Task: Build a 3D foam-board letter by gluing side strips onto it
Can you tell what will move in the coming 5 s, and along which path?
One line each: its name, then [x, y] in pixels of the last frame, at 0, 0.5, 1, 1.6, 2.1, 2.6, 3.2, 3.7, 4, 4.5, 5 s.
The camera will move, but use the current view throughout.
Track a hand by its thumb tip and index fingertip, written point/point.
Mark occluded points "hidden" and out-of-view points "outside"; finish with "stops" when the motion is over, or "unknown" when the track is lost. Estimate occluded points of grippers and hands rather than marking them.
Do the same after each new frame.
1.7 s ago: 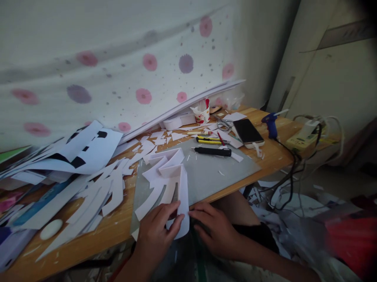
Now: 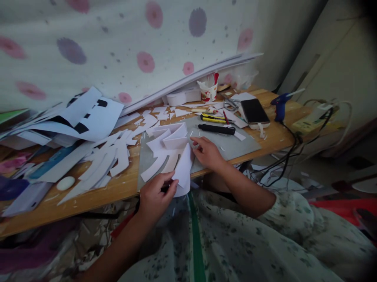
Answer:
rectangular white foam-board strip: [183, 169] [145, 170] [118, 154] [127, 152] [127, 152] [127, 152] [127, 152] [128, 151] [126, 149] [182, 160] [166, 173]
left hand: [176, 180]/[175, 174] [124, 188]/[125, 183] [112, 164]/[112, 164] [136, 168]/[138, 168] [150, 191]/[150, 177] [159, 186]/[161, 178] [152, 175]/[156, 169] [128, 159]/[125, 154] [124, 163]/[121, 162] [152, 158]/[153, 155] [147, 164]/[172, 155]
right hand: [196, 150]/[190, 140] [194, 154]/[190, 146] [192, 155]/[186, 150] [192, 154]/[186, 153] [181, 196]/[178, 186] [203, 176]/[194, 172] [203, 178]/[197, 173] [202, 178]/[196, 172] [193, 172]/[186, 162] [186, 166]/[185, 157] [178, 178]/[176, 177]

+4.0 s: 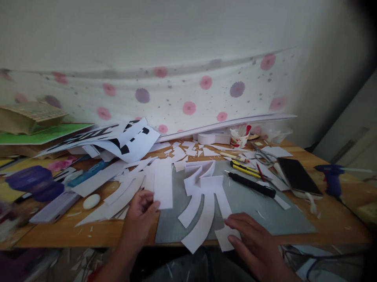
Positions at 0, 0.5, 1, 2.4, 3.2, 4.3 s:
rectangular white foam-board strip: [163, 184] [218, 216] [209, 238] outside outside outside
black utility knife: [252, 185] [252, 185] [252, 185] outside outside outside
left hand: [157, 199]/[153, 195] [184, 201]/[183, 196] [194, 221]/[212, 210] outside/[208, 267] outside outside
right hand: [230, 239]/[224, 222] [224, 228]/[219, 212] [221, 250]/[214, 242] outside outside outside

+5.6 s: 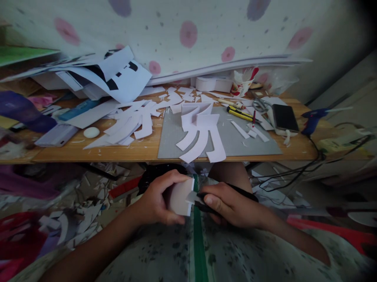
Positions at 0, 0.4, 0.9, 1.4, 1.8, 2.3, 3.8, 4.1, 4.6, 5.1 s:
white foam-board letter with raised sides: [200, 127] [200, 127] [200, 127] [200, 127] [200, 127] [200, 127] [200, 127] [200, 127] [200, 127] [192, 128]
rectangular white foam-board strip: [181, 197] [181, 197] [180, 195] [179, 192] [181, 188] [181, 194] [162, 177] [169, 164] [209, 132] [210, 143]
black utility knife: [217, 203] [214, 202] [214, 201] [203, 216] [210, 193] [209, 191] [243, 142] [240, 137] [252, 143] [252, 143]
left hand: [184, 229]/[190, 183] [186, 228]/[190, 182] [184, 225]/[189, 182] [185, 217]/[186, 178] [190, 210]/[186, 174] [190, 217]/[187, 178] [150, 155]/[179, 153] [161, 140]/[181, 152] [176, 125]/[179, 126] [179, 122]/[183, 119]
right hand: [203, 198]/[213, 214] [204, 194]/[212, 211] [201, 193]/[209, 208] [200, 213]/[212, 224] [209, 205]/[195, 177] [204, 208]/[195, 180] [239, 141]/[243, 133] [235, 138]/[238, 133] [218, 145]/[215, 132] [221, 151]/[220, 141]

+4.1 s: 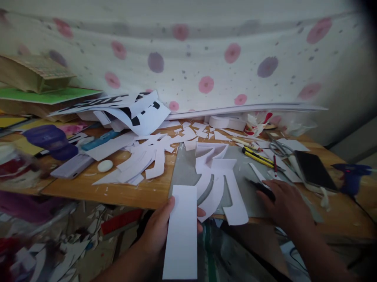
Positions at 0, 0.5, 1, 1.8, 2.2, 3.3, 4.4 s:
rectangular white foam-board strip: [182, 230] [229, 183] [230, 197] [214, 188] [212, 187] stops
black utility knife: [265, 190] [281, 201] stops
left hand: [177, 194]/[197, 209] [193, 171]/[194, 171] [195, 164]/[199, 160] [190, 177]/[198, 172] [189, 178]/[199, 170] stops
right hand: [259, 192]/[262, 184] [240, 204]/[236, 184] [245, 214]/[242, 197] [232, 200]/[220, 186] [229, 199]/[217, 185] [228, 203]/[217, 188] [227, 203]/[215, 187]

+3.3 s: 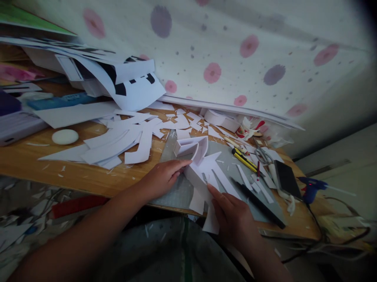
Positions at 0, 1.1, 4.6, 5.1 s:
rectangular white foam-board strip: [201, 184] [201, 186] hidden [207, 189]
black utility knife: [260, 204] [260, 204] [221, 156] [218, 156]
right hand: [217, 203]/[208, 187] [216, 204]/[207, 185] [203, 159]/[206, 163] [203, 159]/[207, 164]

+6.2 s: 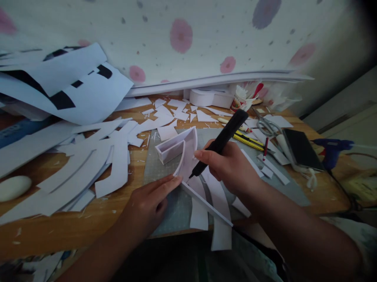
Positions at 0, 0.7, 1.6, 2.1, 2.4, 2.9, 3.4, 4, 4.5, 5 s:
rectangular white foam-board strip: [204, 203] [227, 256] [131, 226] [146, 209] [145, 209] [146, 205] [151, 202] [150, 208] stops
black utility knife: [220, 142] [308, 259] outside [170, 269] [169, 260] [171, 256] [167, 250] [165, 246] [160, 240] [161, 240]
left hand: [162, 192]/[182, 180] [174, 261]/[186, 279] [93, 261]/[98, 249] [126, 237]/[129, 232] [125, 236]/[128, 229] [120, 223]/[124, 216] [128, 228]/[131, 221] [129, 233]/[132, 227] [130, 232]/[133, 226] [139, 225]/[139, 218]
right hand: [194, 153]/[201, 161] [251, 228]/[249, 202] outside/[213, 238] outside/[155, 238] [175, 281]/[157, 230] [178, 275]/[156, 227] [170, 271]/[153, 223] [175, 267]/[155, 225] [174, 269]/[156, 225] [175, 264]/[159, 224]

